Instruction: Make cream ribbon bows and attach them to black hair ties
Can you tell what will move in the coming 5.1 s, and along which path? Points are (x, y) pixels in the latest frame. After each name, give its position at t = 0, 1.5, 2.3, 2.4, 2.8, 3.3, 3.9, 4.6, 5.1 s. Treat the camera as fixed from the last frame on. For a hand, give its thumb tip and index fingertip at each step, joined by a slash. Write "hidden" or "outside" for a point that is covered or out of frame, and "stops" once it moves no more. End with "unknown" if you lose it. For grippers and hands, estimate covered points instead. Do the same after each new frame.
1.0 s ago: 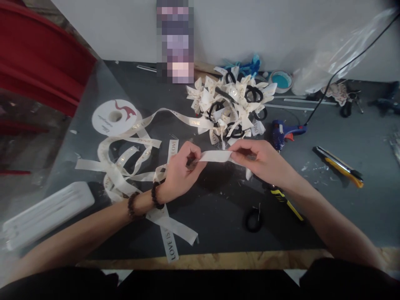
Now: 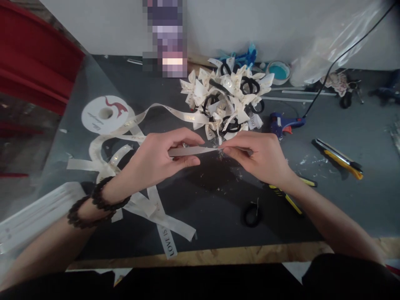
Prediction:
cut strip of cream printed ribbon: (188, 151) (185, 145) (199, 160) (199, 160) (195, 163) (202, 175) (196, 170) (170, 185) (167, 203)
left hand: (204, 157)/(202, 148) (190, 151)/(191, 145) (197, 161)/(195, 162) (197, 163)/(194, 163) (194, 164)/(200, 145) (200, 175)/(202, 177) (191, 173)/(190, 175) (176, 176)/(185, 169) (210, 180)/(210, 178)
right hand: (225, 147)/(218, 152) (216, 155)/(212, 145) (218, 152)/(214, 153) (218, 153)/(214, 151) (215, 161)/(215, 167) (207, 176)/(206, 178) (214, 167)/(214, 171) (218, 160)/(218, 163) (210, 175)/(207, 176)

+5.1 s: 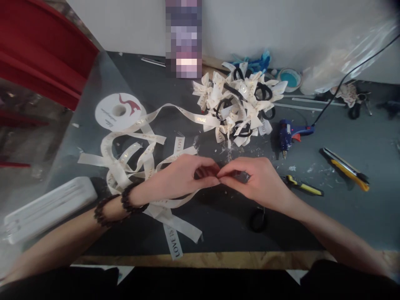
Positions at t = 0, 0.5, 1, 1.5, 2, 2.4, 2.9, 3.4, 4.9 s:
cut strip of cream printed ribbon: (178, 203) (180, 202) (183, 197) (191, 197) (195, 190) (197, 190) (200, 185) (200, 180) (212, 182)
left hand: (221, 183)/(220, 181) (222, 181)/(217, 182) (223, 174)/(219, 175) (223, 175)/(214, 180) (224, 172)/(213, 175) (224, 172)/(220, 175) (225, 170)/(220, 176) (225, 170)/(219, 173) (220, 172)/(218, 177)
right hand: (221, 177)/(218, 179) (221, 177)/(220, 178) (223, 167)/(221, 171) (225, 162)/(226, 169) (221, 165)/(223, 162) (221, 165)/(221, 168) (227, 156)/(229, 166) (222, 166)/(222, 160) (219, 165)/(221, 169)

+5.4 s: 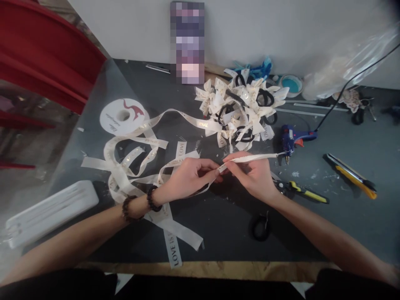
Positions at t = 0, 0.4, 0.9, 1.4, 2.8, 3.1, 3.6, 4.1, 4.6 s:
cut strip of cream printed ribbon: (222, 168) (224, 167) (231, 166) (239, 158) (252, 159) (253, 162) (258, 158) (262, 158) (260, 163)
left hand: (221, 173)/(223, 177) (223, 177)/(224, 176) (220, 175)/(222, 180) (222, 172)/(223, 178) (220, 169)/(223, 179) (223, 175)/(222, 174) (216, 160)/(217, 169) (214, 155)/(210, 164) (221, 167)/(215, 175)
right hand: (225, 164)/(223, 163) (224, 164)/(223, 164) (221, 170)/(221, 164) (226, 164)/(227, 154) (226, 164)/(226, 162) (229, 160)/(228, 163) (236, 153)/(235, 155) (236, 153)/(234, 156) (218, 178)/(222, 167)

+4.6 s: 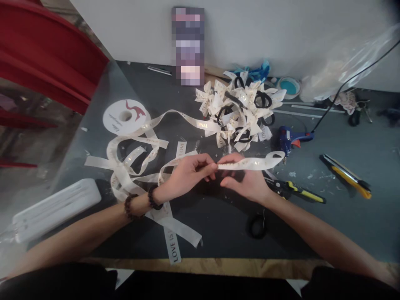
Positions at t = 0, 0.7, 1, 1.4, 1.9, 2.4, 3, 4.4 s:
cut strip of cream printed ribbon: (258, 163) (259, 161) (256, 153) (248, 153) (241, 155) (231, 162) (230, 176) (217, 160)
left hand: (220, 167)/(214, 174) (220, 172)/(217, 175) (221, 171)/(215, 175) (225, 183)/(222, 177) (222, 187)/(216, 191) (228, 189)/(223, 190) (229, 199)/(227, 199) (213, 163)/(208, 175)
right hand: (216, 177)/(220, 166) (223, 163)/(224, 163) (228, 155)/(229, 156) (224, 161)/(226, 165) (227, 158)/(230, 162) (217, 171)/(223, 176) (228, 157)/(232, 164) (235, 151)/(233, 148)

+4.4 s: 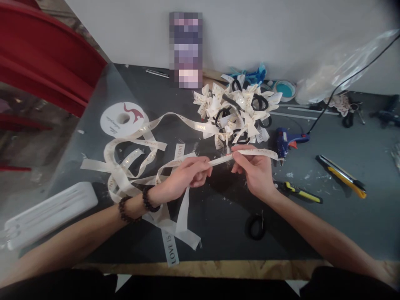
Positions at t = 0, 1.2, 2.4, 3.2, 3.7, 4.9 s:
cut strip of cream printed ribbon: (216, 162) (216, 177) (224, 185) (215, 178) (216, 180) (222, 163)
left hand: (212, 165)/(207, 177) (219, 187)/(218, 189) (217, 189)/(214, 193) (193, 179)/(191, 186) (194, 184)/(185, 192) (192, 163)/(182, 169)
right hand: (233, 152)/(231, 150) (216, 181)/(213, 179) (236, 182)/(239, 190) (241, 180)/(246, 187) (241, 181)/(241, 183) (265, 173)/(260, 178)

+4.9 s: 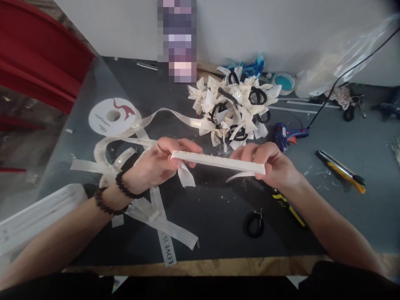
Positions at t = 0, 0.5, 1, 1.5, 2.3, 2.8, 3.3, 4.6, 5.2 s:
cut strip of cream printed ribbon: (217, 162) (214, 176) (196, 166) (201, 175) (203, 170) (204, 169) (212, 184) (217, 200) (217, 208)
left hand: (184, 163)/(175, 170) (174, 179)/(165, 183) (167, 159)/(157, 161) (166, 172)/(155, 170) (158, 155)/(151, 161) (159, 165)/(152, 169) (185, 171)/(175, 176) (209, 190)/(213, 201) (206, 196)/(213, 208)
right hand: (262, 171)/(258, 177) (257, 185)/(254, 190) (224, 182)/(224, 182) (225, 186)/(225, 185) (234, 189)/(234, 182) (238, 186)/(239, 180) (259, 201)/(256, 197) (220, 210)/(220, 212) (218, 211)/(219, 218)

